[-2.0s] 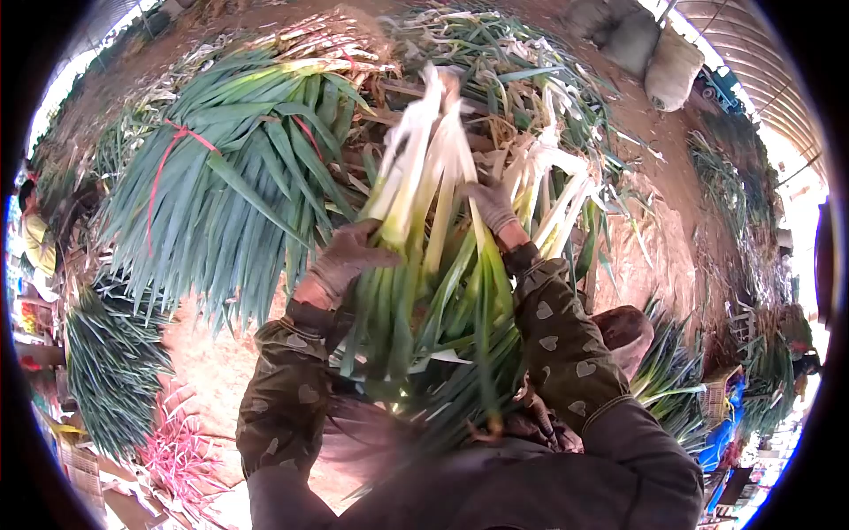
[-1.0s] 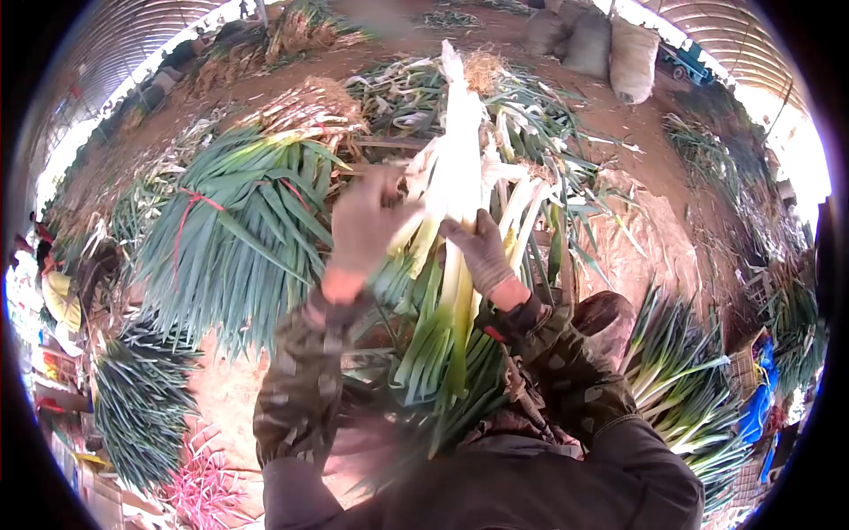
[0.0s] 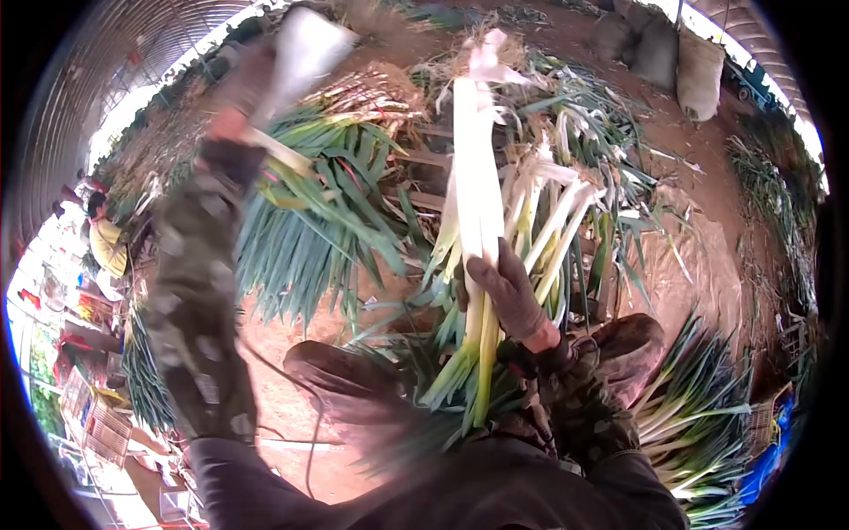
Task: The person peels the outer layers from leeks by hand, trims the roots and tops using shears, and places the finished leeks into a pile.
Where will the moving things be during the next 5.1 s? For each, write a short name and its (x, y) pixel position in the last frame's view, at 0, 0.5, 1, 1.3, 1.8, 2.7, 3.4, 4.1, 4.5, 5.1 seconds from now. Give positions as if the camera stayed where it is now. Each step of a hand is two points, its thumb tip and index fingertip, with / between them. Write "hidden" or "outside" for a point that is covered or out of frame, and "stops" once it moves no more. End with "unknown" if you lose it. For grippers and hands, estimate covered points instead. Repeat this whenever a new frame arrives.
bunch of leeks: (480, 252) (460, 259) (531, 253) (571, 244) (584, 252) (604, 291) (584, 303) (597, 304) (595, 307) (565, 303)
left hand: (333, 62)/(330, 48) (428, 169)/(439, 155) (330, 45)/(335, 30) (517, 191)/(522, 174) (578, 115)/(568, 105) (640, 247)/(635, 237) (492, 21)/(485, 15) (658, 205)/(665, 214) (624, 165)/(627, 158) (639, 220)/(636, 203)
right hand: (476, 260)/(470, 244) (452, 275)/(449, 254) (530, 249)/(528, 233) (573, 234)/(570, 231) (599, 252)/(569, 254) (582, 291)/(588, 279) (572, 299)/(569, 294) (581, 317)/(579, 297) (578, 313)/(577, 302) (550, 301)/(547, 294)

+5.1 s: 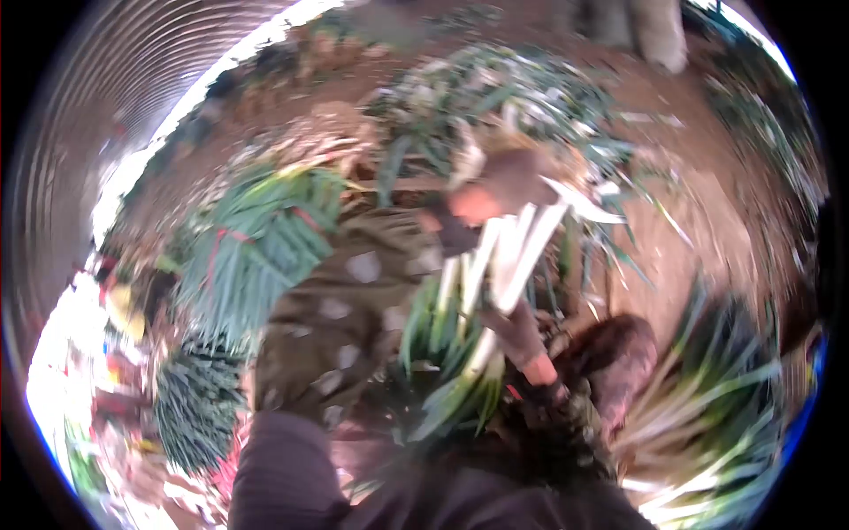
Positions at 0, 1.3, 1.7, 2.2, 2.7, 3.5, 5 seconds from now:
bunch of leeks: (499, 311) (557, 308) (515, 303) (481, 286) (432, 287) (706, 471) hidden
left hand: (553, 205)/(552, 186) (447, 177)/(442, 158) (374, 91)/(370, 60) (501, 254)/(497, 239) (470, 287)/(485, 266) (379, 284)/(377, 259) (379, 294)/(373, 280)
right hand: (479, 312)/(478, 305) (558, 286)/(562, 275) (499, 297)/(499, 286) (495, 314)/(505, 265) (517, 200)/(486, 167) (664, 482)/(663, 482) (432, 278)/(451, 265)

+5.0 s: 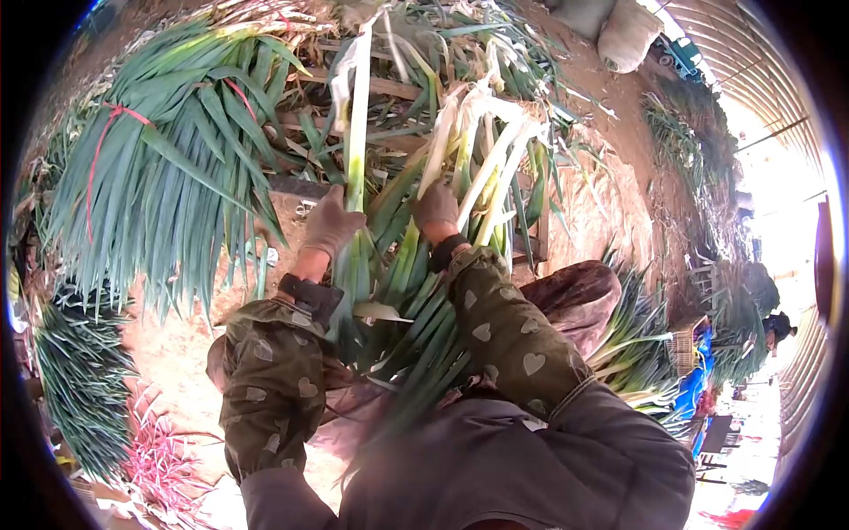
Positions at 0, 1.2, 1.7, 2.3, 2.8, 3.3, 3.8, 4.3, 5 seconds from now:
pair of leeks: (424, 205) (408, 223) (401, 242) (428, 257) (436, 268) (486, 258) (517, 242) (480, 255) (439, 269)
left hand: (359, 213)/(345, 193) (394, 108)/(396, 59) outside (344, 57)/(338, 45) (390, 159)/(393, 140) (362, 23)/(364, 17) outside (574, 121)/(560, 122) outside
right hand: (413, 199)/(437, 188) (381, 232)/(400, 207) (380, 270)/(406, 246) (402, 277)/(406, 249) (411, 294)/(412, 256) (464, 260)/(464, 251) (491, 248)/(498, 238) (454, 272)/(460, 254) (424, 292)/(436, 252)

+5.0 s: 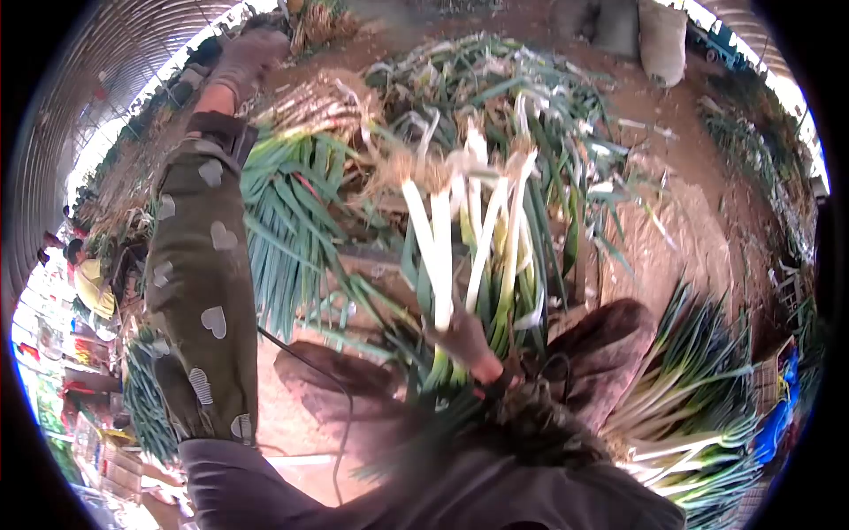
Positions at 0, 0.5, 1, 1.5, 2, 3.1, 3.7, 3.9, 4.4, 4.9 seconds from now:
pair of leeks: (443, 311) (428, 318) (459, 275) (414, 302) (392, 304) (747, 172) (693, 476) hidden hidden hidden
leek with a short white stalk: hidden hidden hidden hidden hidden (461, 301) (463, 268) (457, 274) (462, 307) (440, 350)
left hand: (289, 68)/(287, 56) (417, 175)/(415, 158) (414, 275)/(396, 218) (432, 277)/(430, 271) (415, 297)/(415, 287) (438, 221)/(431, 204) (475, 278)/(463, 273) (473, 287)/(457, 279) (449, 286)/(436, 270) (375, 133)/(373, 129)
right hand: (428, 329)/(441, 298) (415, 329)/(433, 309) (431, 298)/(455, 267) (450, 225)/(479, 188) (552, 122)/(563, 105) unknown

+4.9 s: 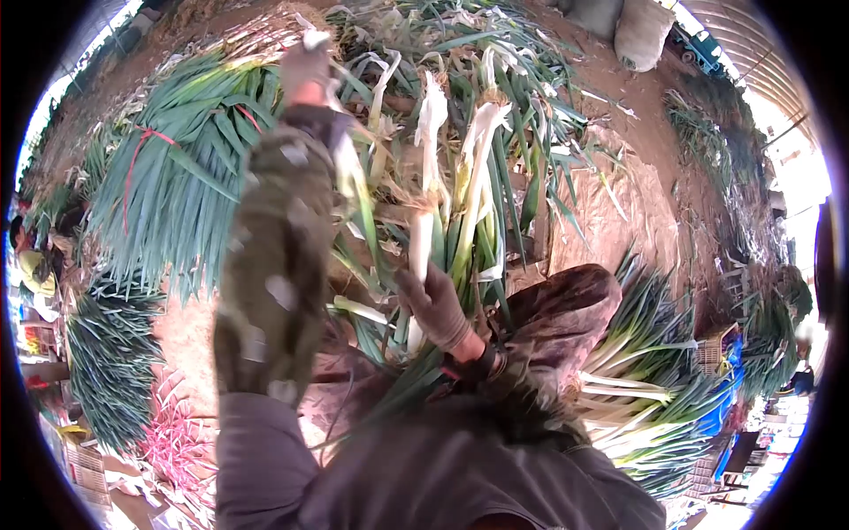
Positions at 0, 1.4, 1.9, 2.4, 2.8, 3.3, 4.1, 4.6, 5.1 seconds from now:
leek with a short white stalk: (417, 305) (448, 270) (398, 263) (410, 286) (425, 284) (429, 312) (431, 312) (416, 312) (432, 280)
long slender leek: (434, 192) (407, 200) (375, 209) (393, 217) (410, 227) (421, 257) (422, 253) (395, 255) (431, 221)
left hand: (344, 57)/(341, 53) (426, 183)/(418, 177) (418, 140)/(407, 133) (381, 26)/(393, 48) (393, 62)/(398, 32) (309, 87)/(308, 70) (314, 29)/(322, 32) (320, 59)/(323, 65) (267, 134)/(256, 105)
right hand: (408, 261)/(401, 258) (452, 230)/(448, 223) (396, 223)/(393, 223) (403, 230)/(405, 245) (410, 242)/(411, 258) (410, 269)/(408, 273) (406, 262)/(406, 267) (397, 255)/(397, 263) (439, 213)/(437, 209)

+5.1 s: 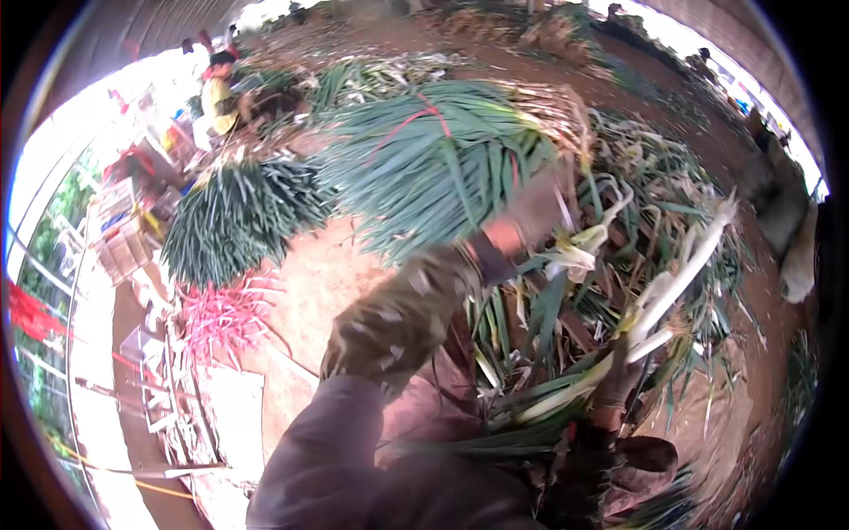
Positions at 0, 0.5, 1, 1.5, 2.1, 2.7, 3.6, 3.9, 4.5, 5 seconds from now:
leek with a short white stalk: (597, 378) (594, 348) (576, 339) (656, 372) outside hidden hidden hidden hidden hidden
long slender leek: (634, 338) (596, 329) (584, 322) (665, 363) outside hidden hidden hidden hidden hidden
leek with bushy roots: hidden hidden hidden hidden (609, 375) (615, 378) (627, 361) (605, 371) (656, 394) (665, 392)
left hand: (567, 208)/(571, 182) (587, 374)/(611, 320) (573, 367)/(584, 349) (612, 353)/(632, 322) (601, 386)/(587, 377) (600, 396)/(598, 376) (652, 172)/(643, 143) (663, 266)/(674, 253) (631, 266)/(631, 262) (644, 347)/(637, 331)
right hand: (618, 338)/(616, 335) (658, 267)/(657, 260) (633, 310)/(634, 250) (789, 387)/(794, 374) outside (676, 363)/(670, 357) (624, 343)/(611, 348) (611, 333)/(604, 341) (677, 373)/(666, 379) (651, 384)/(648, 383)

